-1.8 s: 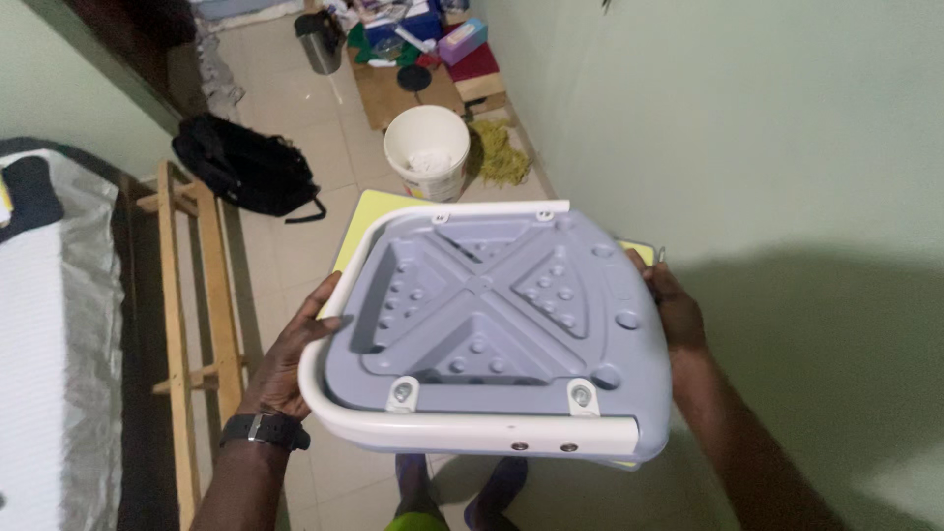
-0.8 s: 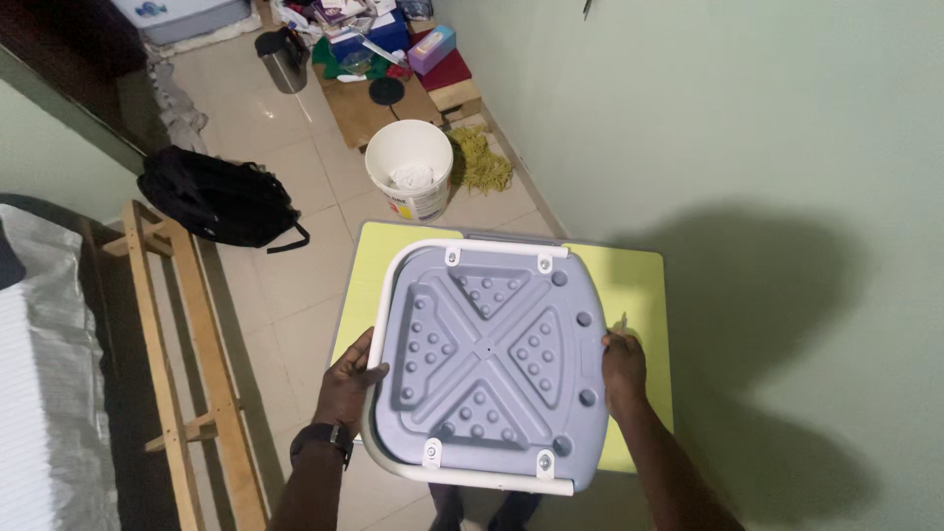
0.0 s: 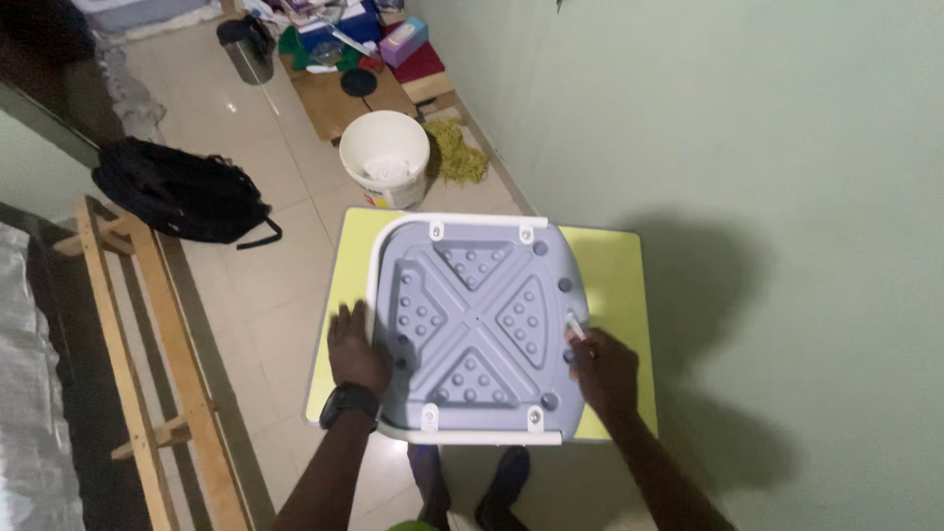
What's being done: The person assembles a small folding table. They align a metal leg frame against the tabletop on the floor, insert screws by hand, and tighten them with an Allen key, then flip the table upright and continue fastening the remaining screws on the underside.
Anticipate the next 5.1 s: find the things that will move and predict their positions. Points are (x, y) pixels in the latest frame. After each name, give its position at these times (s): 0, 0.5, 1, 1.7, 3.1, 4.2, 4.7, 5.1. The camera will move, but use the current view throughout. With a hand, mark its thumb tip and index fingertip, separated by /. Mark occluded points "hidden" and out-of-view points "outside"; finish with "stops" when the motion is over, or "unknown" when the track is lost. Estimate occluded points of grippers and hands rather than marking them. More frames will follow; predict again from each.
metal Allen key: (577, 327) (559, 404) (544, 409) (555, 407) hidden (543, 397) (543, 397) (551, 404)
left hand: (379, 344)/(362, 303) (502, 411)/(491, 370) (528, 425)/(519, 392) (539, 425)/(529, 388) (533, 422)/(524, 386) (545, 411)/(533, 412) (532, 421)/(521, 395) (522, 425)/(510, 399)
right hand: (577, 341)/(575, 352) (566, 412)/(562, 408) (553, 412)/(556, 414) (557, 408)/(565, 415) (543, 403)/(547, 403) (554, 383)/(571, 435) (546, 382)/(563, 405) (560, 397)/(575, 406)

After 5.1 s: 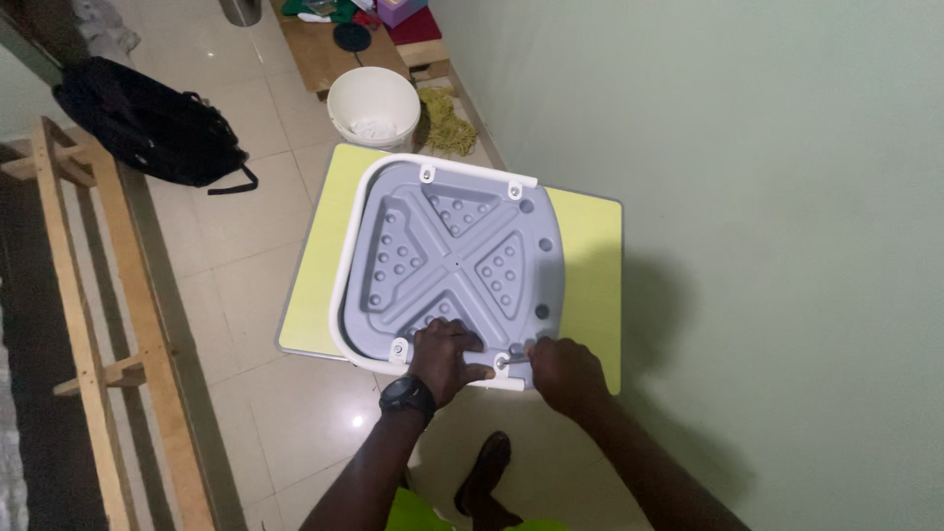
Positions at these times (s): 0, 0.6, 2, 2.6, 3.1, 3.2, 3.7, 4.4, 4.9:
left hand: (488, 376)/(478, 351) (490, 372)/(480, 354) (495, 369)/(483, 350) (498, 371)/(494, 350) (508, 369)/(506, 365) (510, 367)/(506, 365) (508, 367)/(503, 365) (507, 367)/(501, 361) (499, 366)/(498, 358)
right hand: (527, 352)/(540, 363) (518, 371)/(524, 370) (529, 371)/(536, 371) (540, 378)/(531, 364) (500, 376)/(524, 358) (513, 359)/(522, 365) (527, 366)/(525, 373) (523, 355)/(524, 356) (531, 354)/(526, 349)

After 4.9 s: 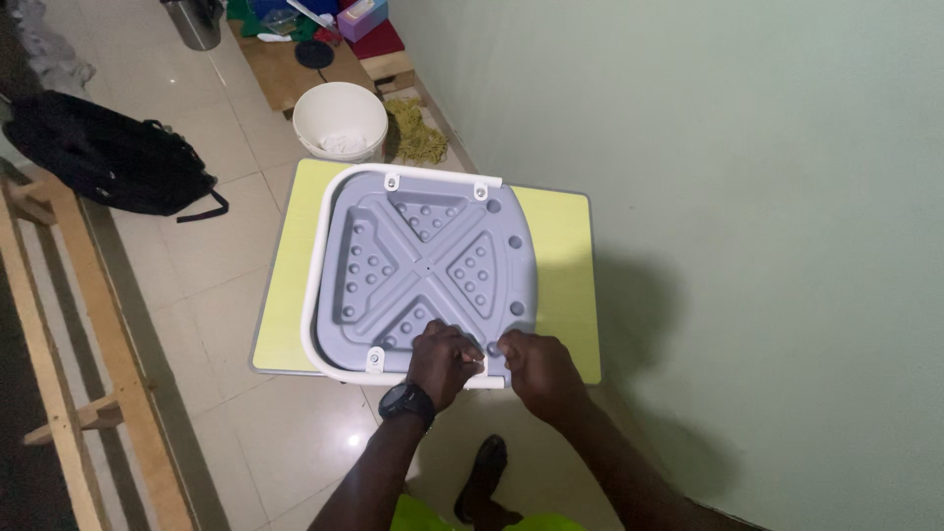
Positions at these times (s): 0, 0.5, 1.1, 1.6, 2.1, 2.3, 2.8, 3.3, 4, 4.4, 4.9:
metal Allen key: (514, 356) (535, 358) (508, 373) (521, 373) (516, 383) (517, 383) (531, 365) (550, 359) (515, 353) (514, 357) (512, 361)
right hand: (507, 352)/(502, 348) (544, 367)/(537, 347) (538, 375)/(532, 368) (550, 378)/(540, 365) (543, 390)/(531, 378) (541, 389)/(530, 377) (539, 390)/(537, 363) (529, 384)/(530, 389) (495, 362)/(480, 364) (494, 366)/(479, 368) (491, 367)/(474, 369)

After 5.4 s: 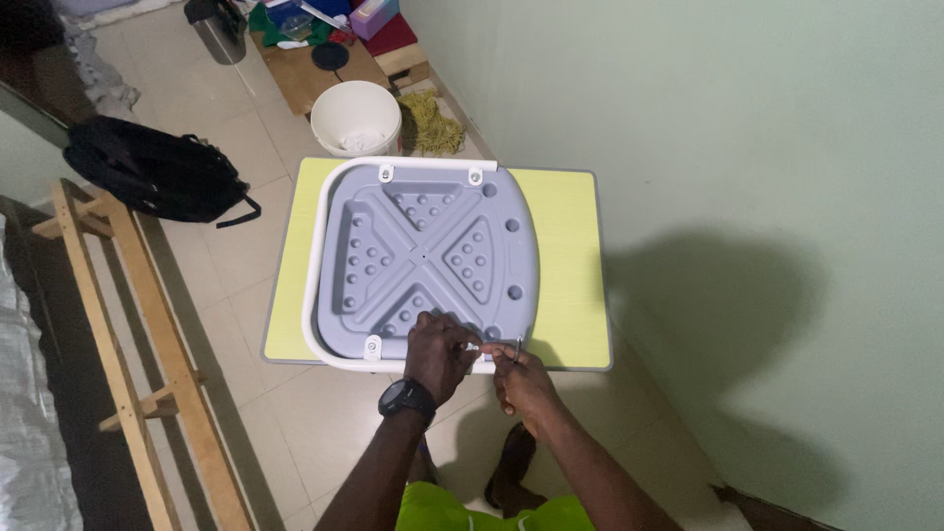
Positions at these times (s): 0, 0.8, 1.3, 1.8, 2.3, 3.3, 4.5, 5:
metal Allen key: (519, 345) (517, 348) (522, 344) (523, 347) (523, 350) (505, 335) (402, 259) (292, 302)
silver screw: (474, 347) (471, 348) (475, 345) (476, 345) (477, 346) (459, 336) (343, 274) (236, 348)
left hand: (474, 355)/(477, 343) (471, 354)/(474, 340) (475, 352)/(477, 340) (480, 354)/(478, 339) (481, 352)/(473, 342) (464, 333)/(457, 331) (341, 280)/(334, 271) (243, 358)/(225, 350)
right hand: (496, 351)/(481, 353) (496, 355)/(479, 355) (499, 352)/(485, 353) (501, 352)/(486, 354) (501, 352)/(485, 354) (486, 345)/(491, 339) (369, 266)/(360, 279) (257, 348)/(255, 348)

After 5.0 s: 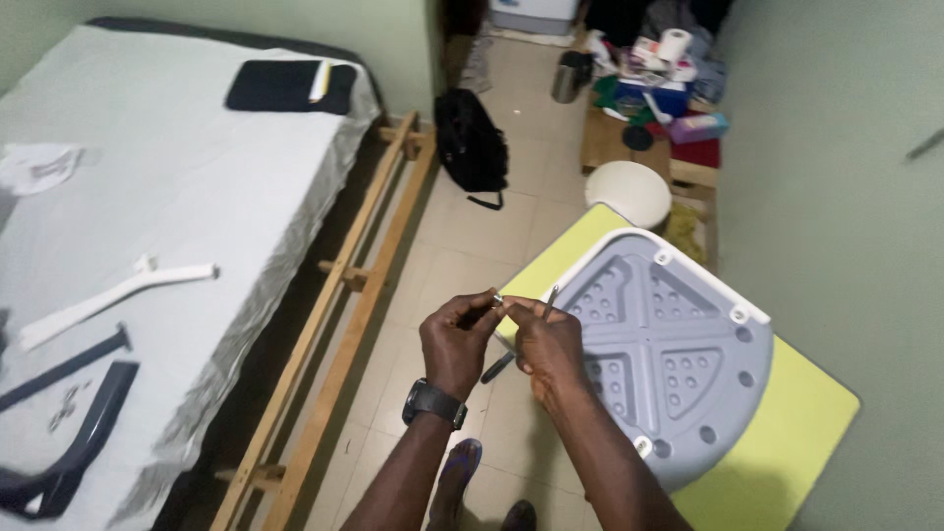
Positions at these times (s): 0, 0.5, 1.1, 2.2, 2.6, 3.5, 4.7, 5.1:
metal Allen key: (550, 299) (452, 309) hidden (186, 321) (168, 318) (280, 258) (597, 395) (593, 397)
silver screw: (499, 299) (407, 326) (234, 322) (170, 339) (164, 342) hidden hidden hidden
left hand: (501, 309)/(492, 295) (401, 326)/(401, 322) (232, 327)/(242, 325) (161, 335)/(167, 335) (157, 336)/(156, 334) (221, 291)/(250, 288) (567, 392)/(589, 374) (569, 400)/(584, 378)
right hand: (509, 309)/(504, 307) (407, 330)/(413, 332) (236, 326)/(234, 317) (169, 337)/(171, 343) (159, 330)/(168, 334) (286, 252)/(280, 268) (606, 398)/(606, 406) (600, 398)/(595, 399)

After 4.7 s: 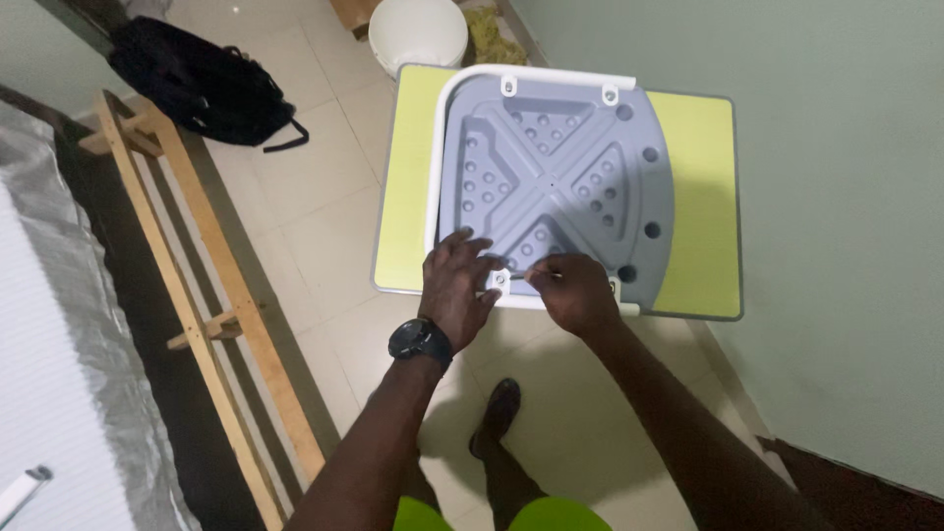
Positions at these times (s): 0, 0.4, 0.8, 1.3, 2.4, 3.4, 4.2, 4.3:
left hand: (494, 295)/(501, 264) (499, 298)/(497, 268) (503, 307)/(503, 269) (511, 309)/(507, 271) (515, 309)/(510, 273) (517, 286)/(517, 277) (521, 291)/(516, 284) (517, 288)/(514, 276)
right hand: (528, 273)/(533, 278) (524, 277)/(520, 279) (527, 277)/(530, 286) (529, 298)/(534, 294) (535, 293)/(543, 289) (529, 253)/(523, 289) (539, 284)/(537, 284) (532, 281)/(519, 281)

